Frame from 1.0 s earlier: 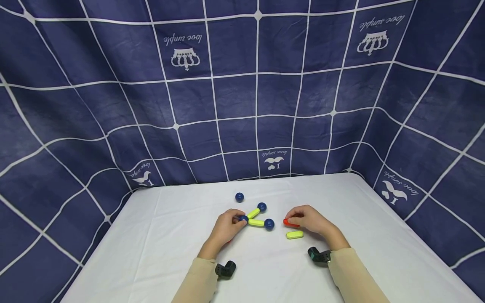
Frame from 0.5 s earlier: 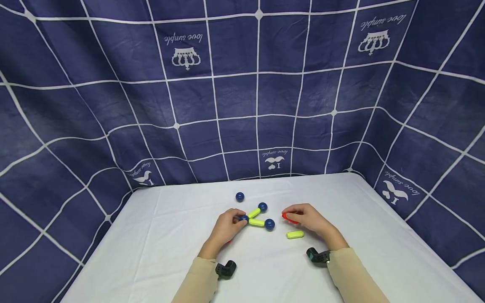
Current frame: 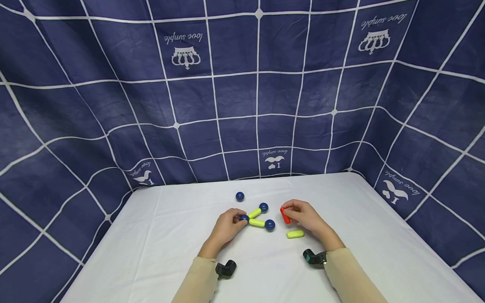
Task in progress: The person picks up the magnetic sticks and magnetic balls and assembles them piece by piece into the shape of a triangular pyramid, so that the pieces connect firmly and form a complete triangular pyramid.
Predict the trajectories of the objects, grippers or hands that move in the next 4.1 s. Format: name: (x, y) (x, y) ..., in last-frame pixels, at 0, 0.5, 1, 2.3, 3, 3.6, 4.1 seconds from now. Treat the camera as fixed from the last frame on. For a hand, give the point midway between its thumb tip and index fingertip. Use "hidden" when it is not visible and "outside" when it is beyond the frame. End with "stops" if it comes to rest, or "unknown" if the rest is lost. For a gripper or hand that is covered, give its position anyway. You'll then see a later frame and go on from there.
red magnetic stick: (285, 215) (279, 212) (273, 214) (269, 217) stops
right hand: (281, 213) (278, 209) (272, 211) (267, 215) (267, 218) stops

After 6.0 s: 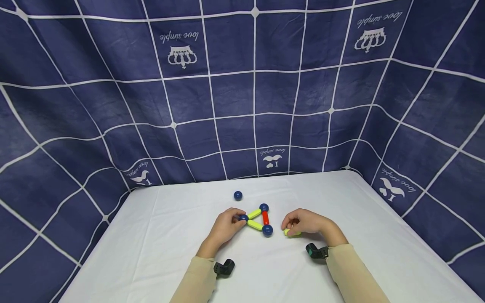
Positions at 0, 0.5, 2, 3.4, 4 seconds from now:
red magnetic stick: (266, 218) (266, 218) (267, 225) stops
yellow magnetic stick: (292, 232) (291, 230) (278, 204) (272, 209) (273, 211)
dark blue magnetic ball: (264, 208) (264, 208) (270, 215) (270, 219) (272, 220)
dark blue magnetic ball: (268, 230) (268, 230) (264, 238) (260, 241) (256, 238)
left hand: (243, 220) (243, 221) (244, 220) (243, 220) (234, 209)
right hand: (284, 236) (283, 233) (276, 202) (268, 220) (269, 220)

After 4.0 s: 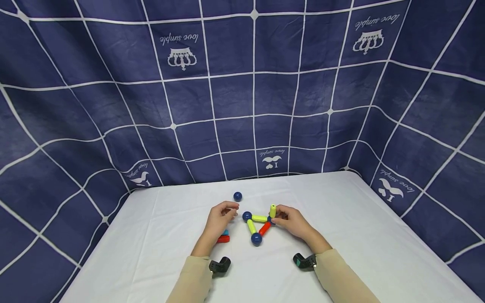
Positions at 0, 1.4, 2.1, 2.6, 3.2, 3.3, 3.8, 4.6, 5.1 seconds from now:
light blue magnetic stick: (225, 232) (224, 232) (224, 231) (225, 227) (236, 223) (236, 222) (244, 223) stops
dark blue magnetic ball: (256, 239) (249, 233) stops
left hand: (234, 210) (222, 235) (222, 234) (226, 226) (233, 221) (234, 221) (241, 222) stops

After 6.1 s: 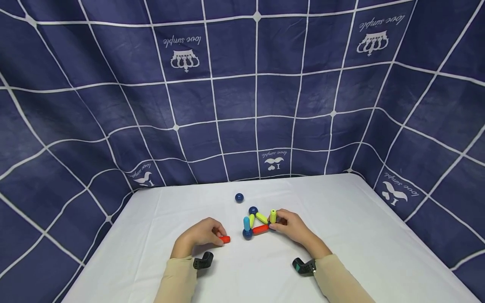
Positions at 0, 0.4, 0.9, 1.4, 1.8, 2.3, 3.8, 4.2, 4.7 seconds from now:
red magnetic stick: (261, 229) (260, 229) (257, 232) (253, 238) (250, 242) (250, 242) (252, 235) (257, 229) (259, 228)
yellow magnetic stick: (273, 216) (273, 217) (271, 220) (267, 226) (264, 229) (264, 229) (267, 223) (271, 219) (273, 216)
light blue magnetic stick: (246, 224) (246, 224) (243, 225) (238, 231) (234, 236) (235, 236) (238, 226) (243, 221) (246, 220)
red magnetic stick: (224, 239) (226, 234) (228, 222) (237, 215) (241, 214) (243, 213) (248, 206) (254, 202) (253, 201)
yellow magnetic stick: (261, 217) (261, 218) (260, 221) (256, 225) (253, 229) (253, 230) (257, 223) (262, 218) (263, 217)
yellow magnetic stick: (252, 221) (252, 220) (249, 222) (244, 228) (241, 232) (242, 231) (245, 224) (250, 219) (252, 219)
dark blue magnetic ball: (253, 210) (253, 211) (252, 213) (248, 218) (245, 221) (245, 221) (250, 215) (254, 211) (254, 210)
dark blue magnetic ball: (271, 225) (270, 225) (269, 229) (265, 235) (261, 239) (261, 239) (264, 233) (269, 227) (271, 226)
dark blue magnetic ball: (247, 234) (247, 234) (244, 236) (239, 242) (236, 247) (236, 247) (239, 238) (243, 232) (246, 232)
left hand: (220, 245) (222, 240) (226, 225) (235, 218) (237, 216) (240, 215) (235, 214) (238, 217) (242, 225)
right hand: (267, 227) (268, 227) (266, 232) (262, 238) (259, 242) (259, 242) (262, 235) (267, 230) (269, 223)

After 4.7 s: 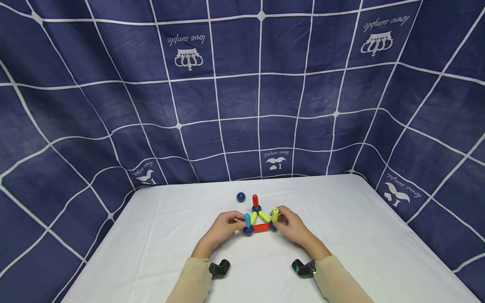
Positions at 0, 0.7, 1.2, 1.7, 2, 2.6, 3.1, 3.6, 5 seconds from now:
yellow magnetic stick: (275, 215) (273, 216) (268, 217) (267, 217) (266, 216) (266, 217) stops
right hand: (271, 223) (271, 222) (267, 224) (266, 224) (266, 224) (266, 226) (266, 227) (265, 228) (257, 204)

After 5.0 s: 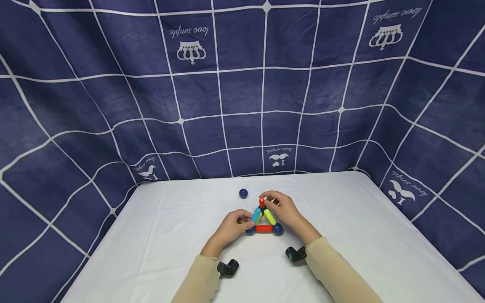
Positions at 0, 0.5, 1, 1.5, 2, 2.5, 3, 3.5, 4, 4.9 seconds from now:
red magnetic stick: (264, 228) (264, 228) (264, 228) (264, 228) (264, 228) (264, 228) (264, 228) (261, 230) (253, 230) (240, 231)
yellow magnetic stick: (270, 216) (270, 216) (270, 216) (270, 216) (270, 216) (270, 216) (270, 216) (267, 219) (259, 218) (245, 219)
light blue magnetic stick: (256, 215) (256, 215) (256, 216) (256, 216) (257, 216) (257, 217) (257, 218) (254, 218) (246, 218) (232, 219)
red magnetic stick: (261, 203) (261, 205) (262, 207) (262, 208) (262, 208) (262, 208) (262, 207) (260, 207) (252, 207) (238, 208)
dark blue magnetic ball: hidden hidden hidden hidden hidden hidden hidden hidden (255, 209) (242, 209)
dark blue magnetic ball: (277, 229) (277, 229) (277, 229) (277, 229) (277, 229) (277, 229) (277, 229) (275, 231) (268, 229) (253, 230)
dark blue magnetic ball: (250, 231) (250, 231) (250, 231) (250, 231) (250, 231) (250, 231) (250, 229) (248, 229) (241, 229) (226, 230)
left hand: (252, 224) (252, 223) (251, 223) (252, 224) (252, 224) (252, 225) (250, 231) (247, 231) (239, 232) (224, 233)
right hand: (260, 201) (259, 206) (260, 209) (260, 209) (260, 210) (260, 210) (261, 210) (264, 203) (258, 196) (241, 194)

